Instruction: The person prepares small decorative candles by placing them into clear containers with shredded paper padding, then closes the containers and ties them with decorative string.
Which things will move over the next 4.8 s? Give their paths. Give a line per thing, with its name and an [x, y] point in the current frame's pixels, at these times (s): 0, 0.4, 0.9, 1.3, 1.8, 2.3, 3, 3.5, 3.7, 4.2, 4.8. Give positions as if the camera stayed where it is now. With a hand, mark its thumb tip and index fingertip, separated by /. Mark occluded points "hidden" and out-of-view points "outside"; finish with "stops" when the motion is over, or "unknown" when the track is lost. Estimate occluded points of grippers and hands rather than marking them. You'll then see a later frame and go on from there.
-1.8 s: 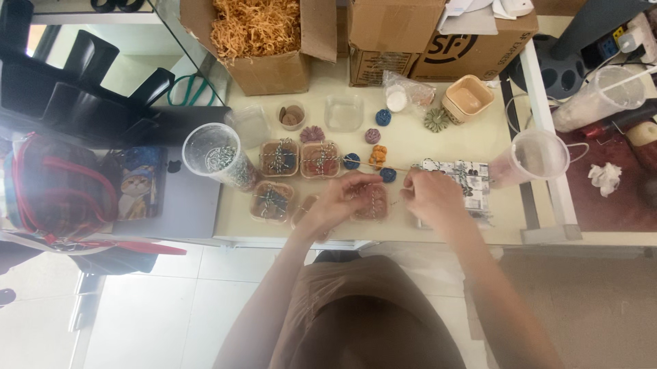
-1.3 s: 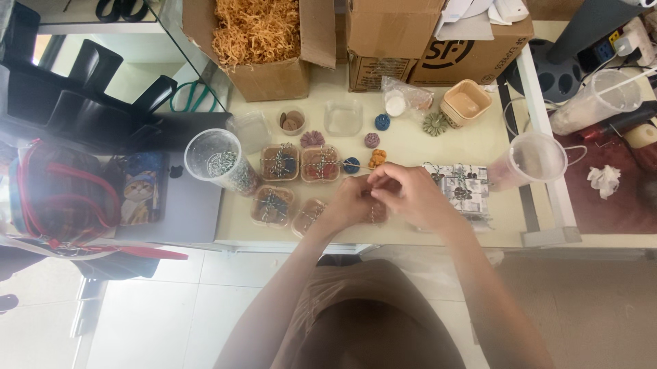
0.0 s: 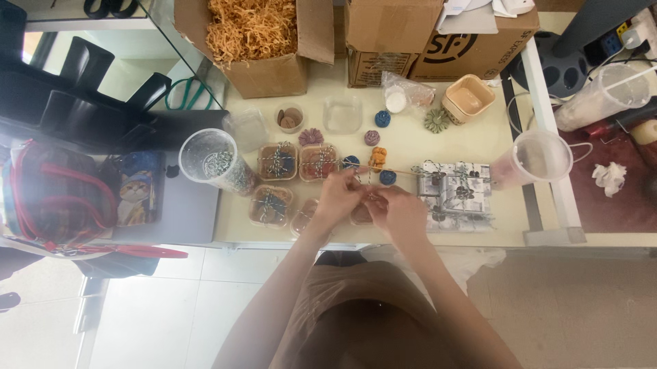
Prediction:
kraft container with pink candle and clear lid: [362, 210] [362, 210] [362, 210] [367, 197] [368, 199] [368, 200] [369, 198] [369, 199] [372, 200] [374, 204] [378, 209]
green and white string: [364, 188] [368, 189] [375, 192] [367, 191] [368, 196] [364, 195] [373, 195] [372, 194] [371, 196] [373, 201] [382, 200]
tied kraft container with red candle: [304, 217] [304, 217] [304, 217] [304, 217] [304, 217] [315, 204] stops
left hand: [368, 188]/[368, 175] [367, 191]/[366, 194] [376, 190]/[373, 197] [350, 186]/[344, 188] [352, 187]/[343, 190] [330, 219]/[327, 223] [355, 192]/[357, 190] [355, 186]/[354, 180] [357, 193]/[354, 193] [361, 207]/[361, 200] [374, 198]/[372, 195]
right hand: [367, 200]/[371, 192] [375, 199]/[381, 188] [372, 204]/[376, 183] [393, 199]/[398, 200] [377, 192]/[397, 207] [377, 193]/[395, 204] [387, 200]/[394, 205] [382, 199]/[392, 210] [384, 195]/[396, 209] [386, 199]/[396, 208] [390, 201]/[398, 208]

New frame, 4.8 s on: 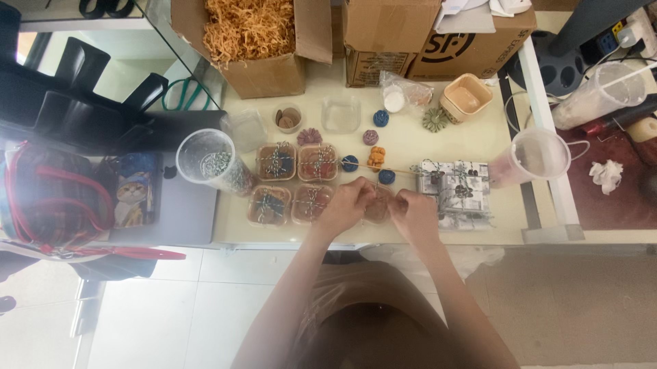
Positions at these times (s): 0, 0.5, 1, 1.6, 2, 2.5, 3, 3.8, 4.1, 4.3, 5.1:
kraft container with pink candle and clear lid: [376, 205] [379, 211] [381, 206] [377, 209] [372, 207] [375, 193] [371, 212] [362, 205] [368, 211] [373, 215] [380, 208]
green and white string: [380, 197] [382, 197] [383, 192] [378, 192] [371, 194] hidden hidden [362, 197] [368, 202] [370, 201] [377, 199]
left hand: [372, 194]/[369, 192] [375, 198]/[376, 192] [374, 194]/[378, 189] [375, 198]/[379, 192] [371, 193]/[371, 189] [370, 182]/[370, 180] [368, 199]/[369, 198] [361, 197]/[359, 194] [369, 202]/[367, 200] [369, 211]/[371, 207] [370, 213]/[376, 202]
right hand: [388, 198]/[396, 205] [389, 202]/[393, 191] [394, 194]/[395, 191] [381, 189]/[387, 188] [379, 197]/[379, 188] [380, 186]/[380, 176] [379, 202]/[376, 198] [370, 206]/[366, 195] [381, 210]/[375, 195] [384, 211]/[377, 195] [388, 210]/[384, 200]

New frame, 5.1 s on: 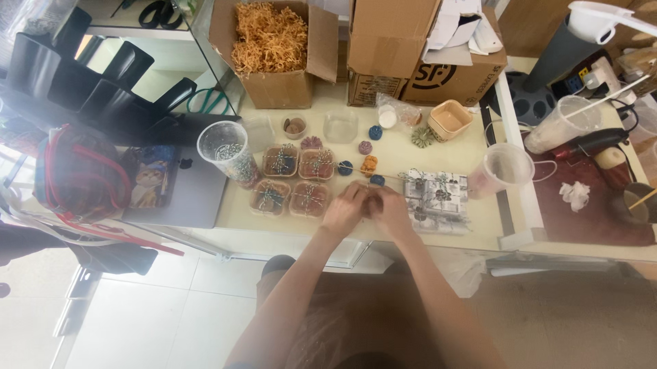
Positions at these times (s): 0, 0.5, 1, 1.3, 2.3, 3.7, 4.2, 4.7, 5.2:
kraft container with pink candle and clear lid: [368, 204] [367, 201] [369, 201] [369, 196] [344, 173] stops
green and white string: [365, 195] [369, 194] [369, 198] [363, 191] [344, 171] stops
open kraft container: [451, 118] [451, 118] [451, 118] [451, 118] [416, 116] [363, 211] [363, 211] [363, 211] hidden
handful of orange shredded paper: hidden hidden hidden hidden hidden [291, 40] [339, 45] [396, 66] [343, 191]
left hand: [358, 207]/[364, 196] [355, 207]/[359, 199] [355, 202]/[355, 197] [367, 215]/[364, 182] [339, 219]/[344, 203] [283, 51]/[284, 19] [265, 74]/[262, 69] [292, 57]/[287, 4] [321, 171]/[354, 164]
right hand: [374, 203]/[371, 195] [374, 193]/[367, 190] [382, 189]/[383, 189] [386, 185]/[386, 174] [414, 142]/[410, 138] [289, 53]/[295, 33] [350, 36]/[346, 28] [419, 52]/[413, 42] [353, 181]/[345, 179]

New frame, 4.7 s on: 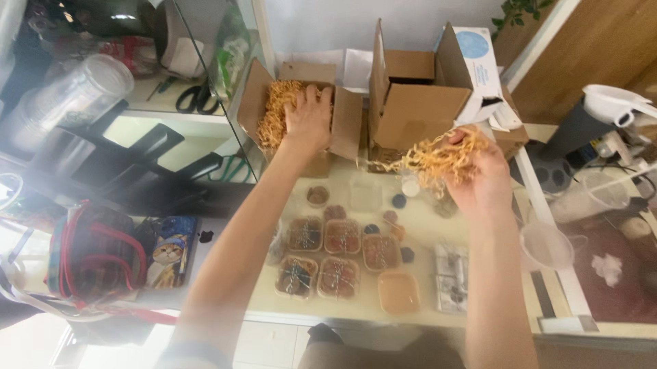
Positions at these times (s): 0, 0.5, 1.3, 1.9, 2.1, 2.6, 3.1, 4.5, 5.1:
open kraft container: [398, 292] hidden hidden [397, 280] [392, 283] stops
handful of orange shredded paper: [443, 161] [382, 276] [392, 281] [399, 284] [393, 284] stops
purple flower candle: [335, 213] [335, 213] [335, 213] [335, 213] [335, 213] [335, 213] [335, 213] [370, 253] [362, 273]
left hand: [327, 137]/[324, 92] [358, 252]/[391, 243] [366, 279]/[382, 268] [389, 288]/[389, 284] [388, 305]/[386, 295] [389, 311]/[384, 289] [383, 309]/[387, 288] [362, 252]/[364, 252] [355, 272]/[356, 270]
right hand: [467, 150]/[463, 142] [396, 267]/[385, 262] [388, 289]/[380, 262] [414, 305]/[396, 295] [404, 313]/[396, 290] [400, 307]/[392, 281] [405, 305]/[393, 296] [395, 291]/[392, 278] [410, 282]/[406, 276]

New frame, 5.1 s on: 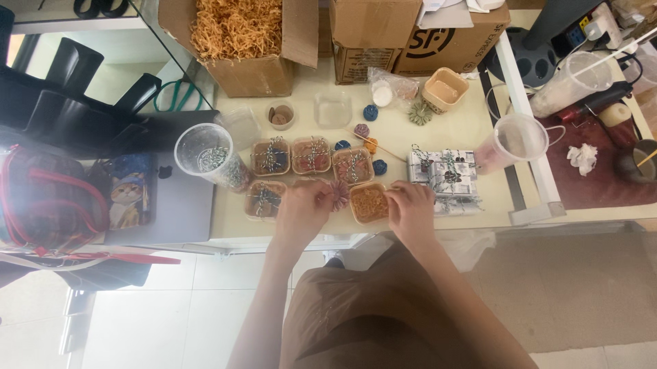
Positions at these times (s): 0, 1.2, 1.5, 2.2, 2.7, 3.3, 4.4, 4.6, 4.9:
purple flower candle: [337, 195] [364, 201] [370, 202] stops
round brown tag: hidden hidden hidden [284, 113] [353, 194] [379, 209] stops
left hand: [328, 195]/[329, 193] [371, 208]/[372, 207] [341, 197]/[339, 192] [278, 203]/[278, 196] [343, 204]/[340, 198] [364, 215]/[366, 213] [366, 214]/[364, 204] [365, 212]/[365, 200] [364, 214]/[365, 199]
right hand: [391, 199]/[386, 194] [424, 207]/[413, 203] [383, 174]/[377, 167] [287, 115]/[289, 114] [357, 195]/[353, 190] [388, 208]/[381, 205] [383, 199]/[381, 194] stops

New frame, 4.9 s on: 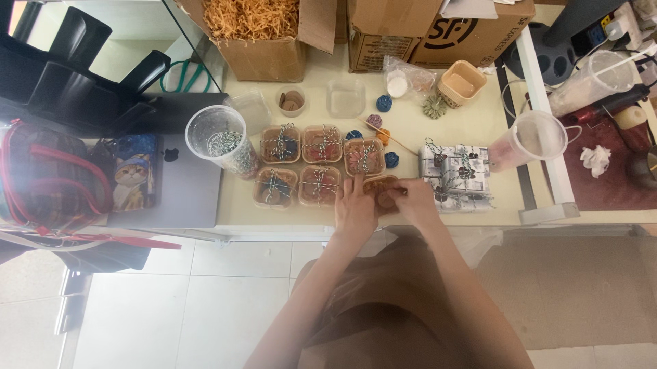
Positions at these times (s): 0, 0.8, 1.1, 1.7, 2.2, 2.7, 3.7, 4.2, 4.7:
clear square plastic lid: [346, 98] [346, 98] [346, 98] [346, 98] [346, 98] [346, 98] [346, 98] [346, 98] [336, 80]
left hand: [372, 208]/[374, 193] [376, 209]/[379, 191] [376, 208]/[382, 197] [376, 206]/[383, 199] [375, 204]/[381, 197] [376, 203]/[381, 195] [356, 189]/[364, 176] [309, 178]/[311, 169] [304, 181]/[307, 173]
right hand: [390, 192]/[389, 189] [399, 190]/[394, 185] [397, 196]/[389, 191] [391, 194]/[386, 189] [394, 196]/[386, 193] [392, 195]/[385, 190] [393, 184]/[390, 179] [351, 117]/[348, 108] [342, 80]/[340, 80]

